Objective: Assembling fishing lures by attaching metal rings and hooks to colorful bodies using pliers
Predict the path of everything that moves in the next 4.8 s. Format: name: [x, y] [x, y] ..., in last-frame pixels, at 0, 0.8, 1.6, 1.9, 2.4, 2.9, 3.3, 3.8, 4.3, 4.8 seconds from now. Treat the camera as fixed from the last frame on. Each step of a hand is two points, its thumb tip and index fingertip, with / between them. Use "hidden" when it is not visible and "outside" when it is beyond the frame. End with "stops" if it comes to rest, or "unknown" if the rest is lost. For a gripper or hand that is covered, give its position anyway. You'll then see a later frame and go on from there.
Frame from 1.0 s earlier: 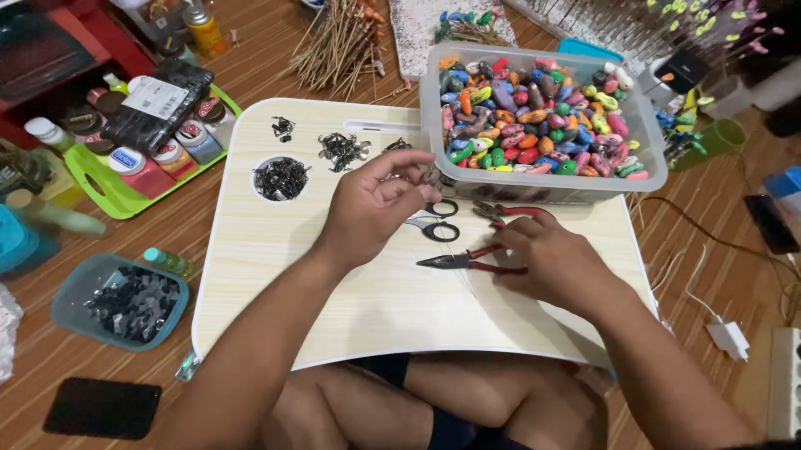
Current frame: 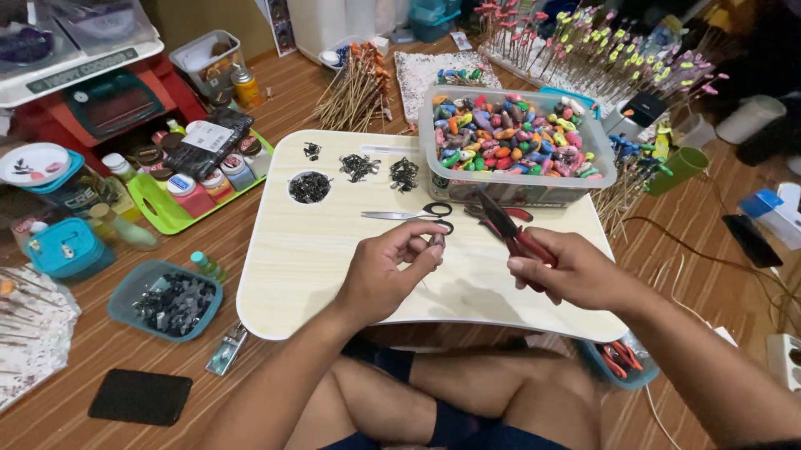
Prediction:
red-handled needle-nose pliers: [511, 233] [483, 234] [486, 245] [483, 252] [483, 264] [494, 210] [509, 201] [507, 212] [501, 223] [497, 226]
small grey-brown lure body: [436, 241] [434, 220] [435, 228] [434, 230] [438, 240] [441, 213] [457, 195] [454, 203] stops
left hand: [437, 253]/[443, 232] [433, 231]/[443, 210] [434, 237]/[449, 217] [435, 241]/[451, 224] [439, 248]/[452, 232] [434, 222]/[432, 208] [452, 195]/[457, 180] [451, 202]/[458, 185] [441, 198]/[445, 181] [444, 195]/[454, 184]
right hand: [517, 266]/[522, 269] [491, 243]/[472, 228] [493, 256]/[487, 255] [482, 267]/[490, 274] [481, 284]/[507, 294] [469, 230]/[462, 209] [463, 209]/[468, 190] [461, 220]/[469, 204] [458, 225]/[470, 213] [454, 227]/[469, 218]

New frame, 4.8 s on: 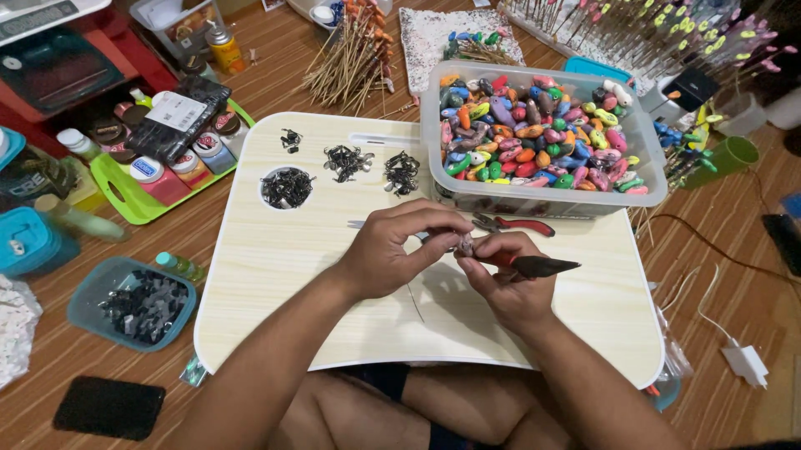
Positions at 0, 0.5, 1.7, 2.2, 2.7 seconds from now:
red-handled needle-nose pliers: [521, 265] [511, 248] [516, 254] [515, 241] [511, 237]
small grey-brown lure body: [464, 245] [447, 233] [441, 247] [438, 246] [435, 241]
left hand: [456, 238]/[470, 223] [453, 245]/[454, 217] [449, 259]/[449, 236] [450, 250]/[446, 235] [447, 247]/[441, 234]
right hand: [465, 263]/[485, 251] [512, 267]/[498, 249] [539, 267]/[536, 248] [532, 239]/[540, 226] [530, 229]/[535, 220]

